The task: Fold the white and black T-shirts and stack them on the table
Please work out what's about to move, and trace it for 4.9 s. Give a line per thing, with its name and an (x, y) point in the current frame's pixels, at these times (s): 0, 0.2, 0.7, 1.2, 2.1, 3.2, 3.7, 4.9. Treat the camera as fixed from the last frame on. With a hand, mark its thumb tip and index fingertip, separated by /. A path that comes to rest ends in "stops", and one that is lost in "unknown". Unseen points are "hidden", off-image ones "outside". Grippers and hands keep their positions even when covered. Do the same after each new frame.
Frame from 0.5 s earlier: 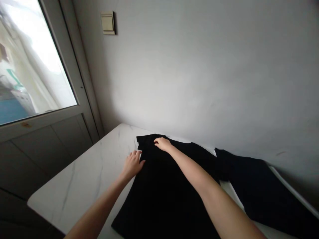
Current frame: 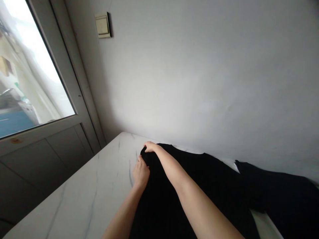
black T-shirt: (187, 196) (188, 198) (191, 206) (193, 212) (200, 225) (210, 235) outside (193, 198)
left hand: (146, 167)/(142, 157) (147, 168)/(142, 164) (152, 179)/(157, 174) (161, 186)/(167, 182) (164, 206)/(168, 197) outside outside (163, 142)/(164, 142)

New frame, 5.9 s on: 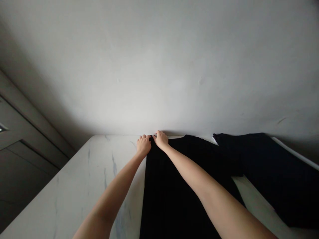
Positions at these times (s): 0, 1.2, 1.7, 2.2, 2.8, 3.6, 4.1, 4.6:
black T-shirt: (182, 189) (191, 204) (192, 209) (205, 229) (205, 229) (205, 230) (206, 232) outside
left hand: (149, 141)/(150, 138) (154, 142)/(155, 139) (153, 143)/(156, 142) (155, 164)/(155, 154) (162, 221)/(167, 199) (150, 228)/(153, 203) outside/(164, 215) outside
right hand: (154, 136)/(156, 135) (161, 159)/(158, 153) (168, 174)/(166, 171) (159, 204)/(151, 188) outside (165, 200)/(166, 195) (164, 173)/(168, 173) (148, 182)/(152, 166)

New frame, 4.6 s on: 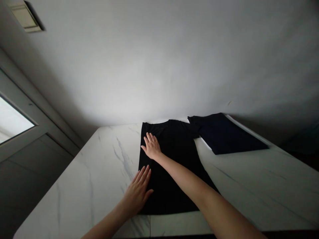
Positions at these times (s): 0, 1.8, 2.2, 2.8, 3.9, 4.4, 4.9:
black T-shirt: (171, 163) (169, 152) (169, 156) (165, 156) (165, 159) (166, 163) (168, 163)
left hand: (152, 189)/(152, 170) (178, 123)/(177, 124) (170, 122)/(170, 122) (163, 125)/(163, 126) (163, 130)/(159, 125) (172, 136)/(176, 136) (180, 147)/(183, 148)
right hand: (142, 146)/(144, 138) (179, 128)/(177, 123) (183, 141)/(185, 135) (180, 143)/(178, 145) (172, 127)/(172, 122) (189, 159)/(190, 156) (206, 176)/(202, 173)

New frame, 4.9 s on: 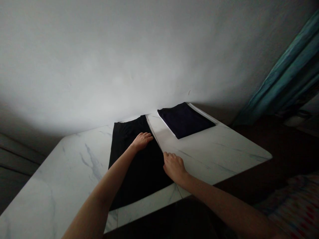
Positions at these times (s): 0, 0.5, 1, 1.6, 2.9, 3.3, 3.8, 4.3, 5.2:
left hand: (149, 140)/(151, 141) (147, 141)/(150, 140) (150, 149)/(153, 146) (155, 161)/(156, 156) (156, 150)/(160, 148) (153, 143)/(153, 144) (150, 144)/(152, 145) (148, 142)/(151, 142) (142, 134)/(144, 134)
right hand: (168, 160)/(165, 159) (162, 172)/(156, 169) (164, 179)/(156, 176) (164, 178)/(161, 178) (169, 177)/(165, 177) (167, 184)/(163, 182) (163, 189)/(160, 185) (154, 160)/(150, 148) (155, 174)/(150, 154)

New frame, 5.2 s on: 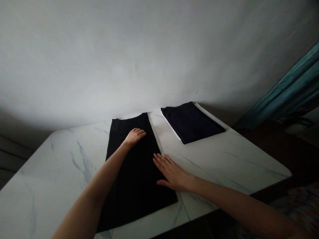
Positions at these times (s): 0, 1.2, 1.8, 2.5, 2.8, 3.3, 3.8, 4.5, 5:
black T-shirt: (135, 165) (133, 166) (133, 166) (134, 165) (134, 165) (136, 165) (136, 159) (135, 157) (135, 157)
left hand: (143, 135)/(145, 136) (150, 143)/(152, 143) (148, 144)/(151, 145) (153, 137)/(156, 131) (154, 139)/(155, 131) (134, 122)/(133, 120) (134, 123)/(131, 123) (133, 123)/(131, 121) (128, 125)/(130, 122)
right hand: (157, 184)/(153, 161) (176, 190)/(173, 189) (161, 202)/(160, 202) (149, 163)/(149, 150) (148, 182)/(151, 160) (146, 147)/(147, 137) (143, 138)/(147, 130) (145, 127)/(144, 121) (141, 124)/(143, 118)

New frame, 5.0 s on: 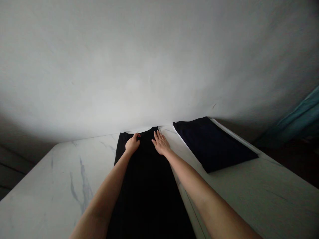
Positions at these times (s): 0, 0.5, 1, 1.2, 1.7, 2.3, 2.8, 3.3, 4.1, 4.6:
black T-shirt: (146, 183) (145, 186) (145, 186) (145, 186) (145, 186) (145, 186) (145, 189) (143, 193) (141, 152) (142, 154)
left hand: (138, 141)/(140, 136) (129, 136)/(131, 134) (130, 141)/(129, 134) (133, 153)/(133, 142) (137, 192)/(132, 174) outside outside outside (122, 129)/(126, 132) (127, 132)/(126, 135)
right hand: (152, 140)/(154, 132) (151, 134)/(153, 128) (150, 136)/(153, 129) (149, 148)/(151, 140) (156, 189)/(161, 169) outside/(169, 225) outside outside/(178, 237) (153, 127)/(151, 131) (152, 128)/(153, 131)

